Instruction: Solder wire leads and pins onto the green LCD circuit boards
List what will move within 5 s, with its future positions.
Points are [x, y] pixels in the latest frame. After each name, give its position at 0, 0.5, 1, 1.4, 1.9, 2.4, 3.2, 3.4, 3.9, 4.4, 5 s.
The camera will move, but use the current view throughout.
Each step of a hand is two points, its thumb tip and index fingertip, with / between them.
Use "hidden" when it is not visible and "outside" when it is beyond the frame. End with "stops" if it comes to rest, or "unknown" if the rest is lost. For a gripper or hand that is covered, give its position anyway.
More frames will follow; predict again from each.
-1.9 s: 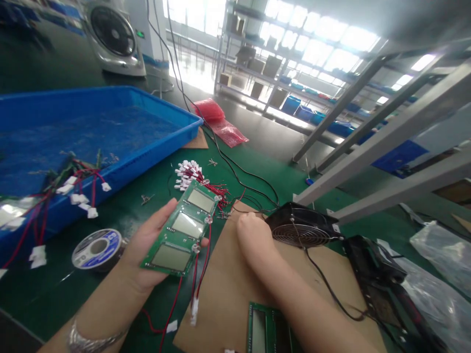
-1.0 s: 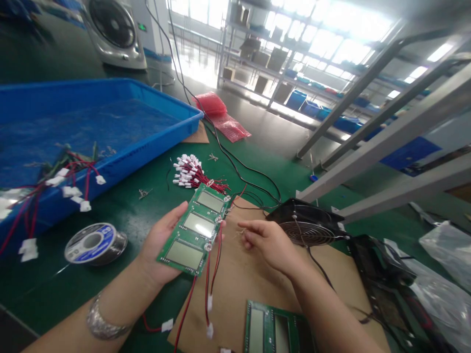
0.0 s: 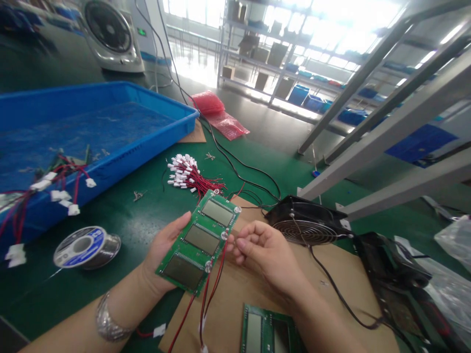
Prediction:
green three-LCD circuit board with wire leads: [199, 241] [199, 242] [196, 239] [163, 214] [161, 213] [175, 220] [197, 239] [195, 248] [202, 298] stops
small metal spring pin: [234, 242] [233, 244] [232, 241] [228, 227] [229, 204] [230, 223] [234, 237] [245, 230] [250, 235] [251, 239] [246, 241]
left hand: [199, 216]/[224, 226] [199, 216]/[226, 225] [193, 214]/[223, 224] [151, 193]/[184, 190] [150, 191]/[183, 190] [169, 197]/[197, 199] [196, 210]/[218, 220] [204, 220]/[221, 229] [226, 271]/[220, 280] [250, 243]/[245, 240] [249, 242]/[240, 237]
right hand: [234, 240]/[241, 239] [234, 242]/[238, 238] [235, 243]/[239, 243] [231, 230]/[224, 226] [235, 210]/[232, 210] [236, 223]/[234, 226] [234, 240]/[237, 237] [245, 234]/[247, 231] [255, 233]/[253, 235] [254, 229]/[252, 235] [250, 230]/[252, 251]

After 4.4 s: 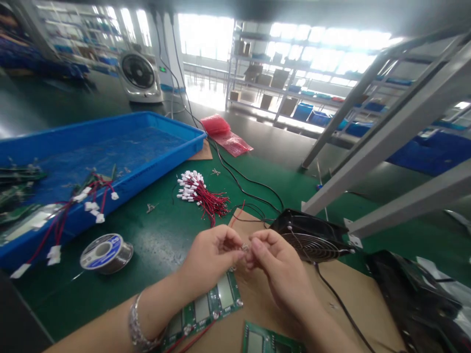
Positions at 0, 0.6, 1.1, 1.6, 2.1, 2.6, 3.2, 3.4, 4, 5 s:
left hand: [247, 253]/[243, 249] [245, 251]/[238, 247] [242, 250]/[237, 252] [239, 249]/[244, 250] [237, 247]/[240, 258] [237, 248]/[240, 251] [240, 244]/[239, 236] [241, 248]/[240, 245] [242, 243]/[239, 253] [241, 245]/[235, 254]
right hand: [249, 238]/[249, 245] [246, 239]/[248, 260] [245, 246]/[251, 257] [244, 249]/[246, 251] [240, 255]/[245, 254] [243, 251]/[240, 253] [243, 249]/[244, 251] [240, 253]/[241, 253] [245, 247]/[251, 247] [243, 248]/[248, 240]

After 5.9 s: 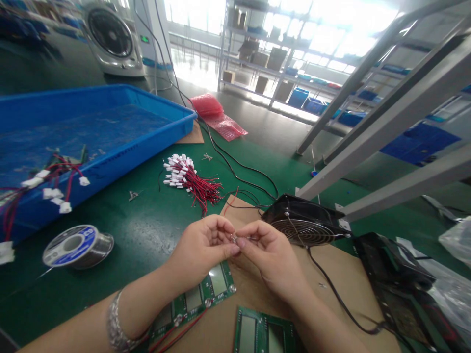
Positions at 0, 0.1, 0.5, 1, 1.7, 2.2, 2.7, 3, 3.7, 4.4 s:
green three-LCD circuit board with wire leads: [194, 296] [194, 296] [194, 296] [194, 296] [189, 305] [183, 320] [183, 344] [180, 349] outside outside
small metal spring pin: [237, 238] [237, 238] [244, 229] [270, 239] [248, 282] [204, 287] [204, 288] [206, 288] [197, 301] [201, 295]
left hand: [242, 248]/[233, 232] [242, 246]/[233, 233] [216, 229]/[218, 223] [178, 210]/[185, 214] [183, 291]/[190, 283] [190, 305]/[212, 277] [192, 328]/[217, 286] [183, 317]/[215, 286] [174, 340]/[200, 303] [179, 331]/[203, 292]
right hand: [234, 238]/[238, 237] [236, 236]/[237, 237] [247, 233]/[244, 231] [277, 240]/[275, 235] [256, 287]/[253, 287] [214, 308]/[202, 288] [214, 305]/[204, 297] [217, 309]/[205, 294] [209, 319]/[194, 311] [208, 313]/[196, 308]

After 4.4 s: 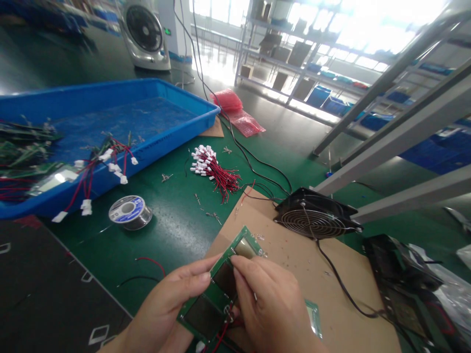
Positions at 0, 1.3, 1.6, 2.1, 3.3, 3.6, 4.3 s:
green three-LCD circuit board with wire leads: [224, 282] [190, 243] [210, 245] [228, 255] [216, 257] [208, 240] [238, 229]
left hand: [220, 273]/[237, 250] [174, 245]/[186, 230] [196, 244]/[200, 243] [211, 252]/[216, 256] [201, 270]/[209, 254] [189, 249]/[199, 234] [229, 238]/[238, 231]
right hand: [239, 267]/[227, 264] [241, 215]/[238, 218] [251, 239]/[239, 224] [223, 273]/[215, 266] [217, 271]/[204, 282] [244, 256]/[239, 255] [284, 253]/[284, 259]

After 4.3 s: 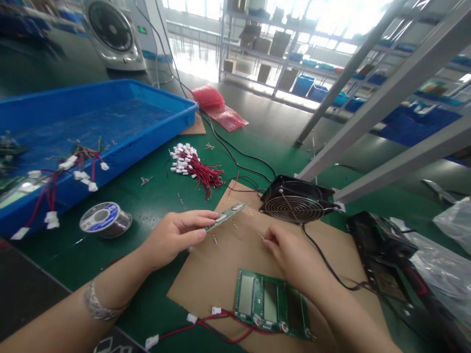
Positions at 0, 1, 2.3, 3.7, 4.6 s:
green three-LCD circuit board with wire leads: [217, 222] [227, 237] [233, 239] stops
tangled small metal spring pins: [261, 237] [284, 256] [292, 271] [286, 268] [288, 267]
left hand: [207, 232]/[218, 224] [217, 254]/[234, 240] [284, 269]/[291, 271] [285, 268]/[284, 272] [286, 265]/[284, 274]
right hand: [269, 241]/[269, 246] [293, 263]/[293, 270] [296, 266]/[298, 284] [292, 268]/[289, 281] [294, 267]/[290, 276]

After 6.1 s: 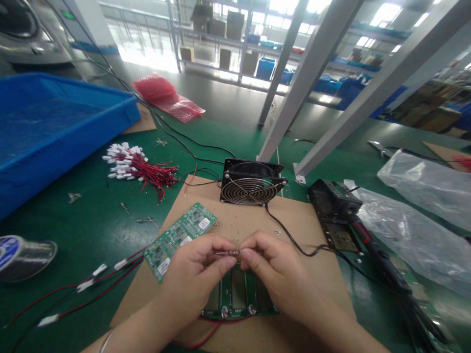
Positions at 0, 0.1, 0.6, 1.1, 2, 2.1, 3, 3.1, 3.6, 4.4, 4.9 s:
left hand: [234, 258]/[236, 253] [230, 256]/[235, 258] [231, 250]/[232, 263] [230, 253]/[236, 259] [230, 252]/[230, 254] [230, 252]/[230, 255] [230, 251]/[231, 256] [230, 250]/[232, 255] [229, 252]/[232, 255] [229, 253]/[239, 253] [228, 251]/[239, 249]
right hand: [242, 250]/[242, 263] [241, 247]/[244, 267] [244, 252]/[238, 257] [241, 248]/[244, 272] [244, 249]/[235, 248] [244, 248]/[235, 247] [239, 253]/[237, 238] [241, 251]/[238, 245] [236, 256]/[235, 246] [241, 250]/[239, 260] [239, 255]/[233, 253]

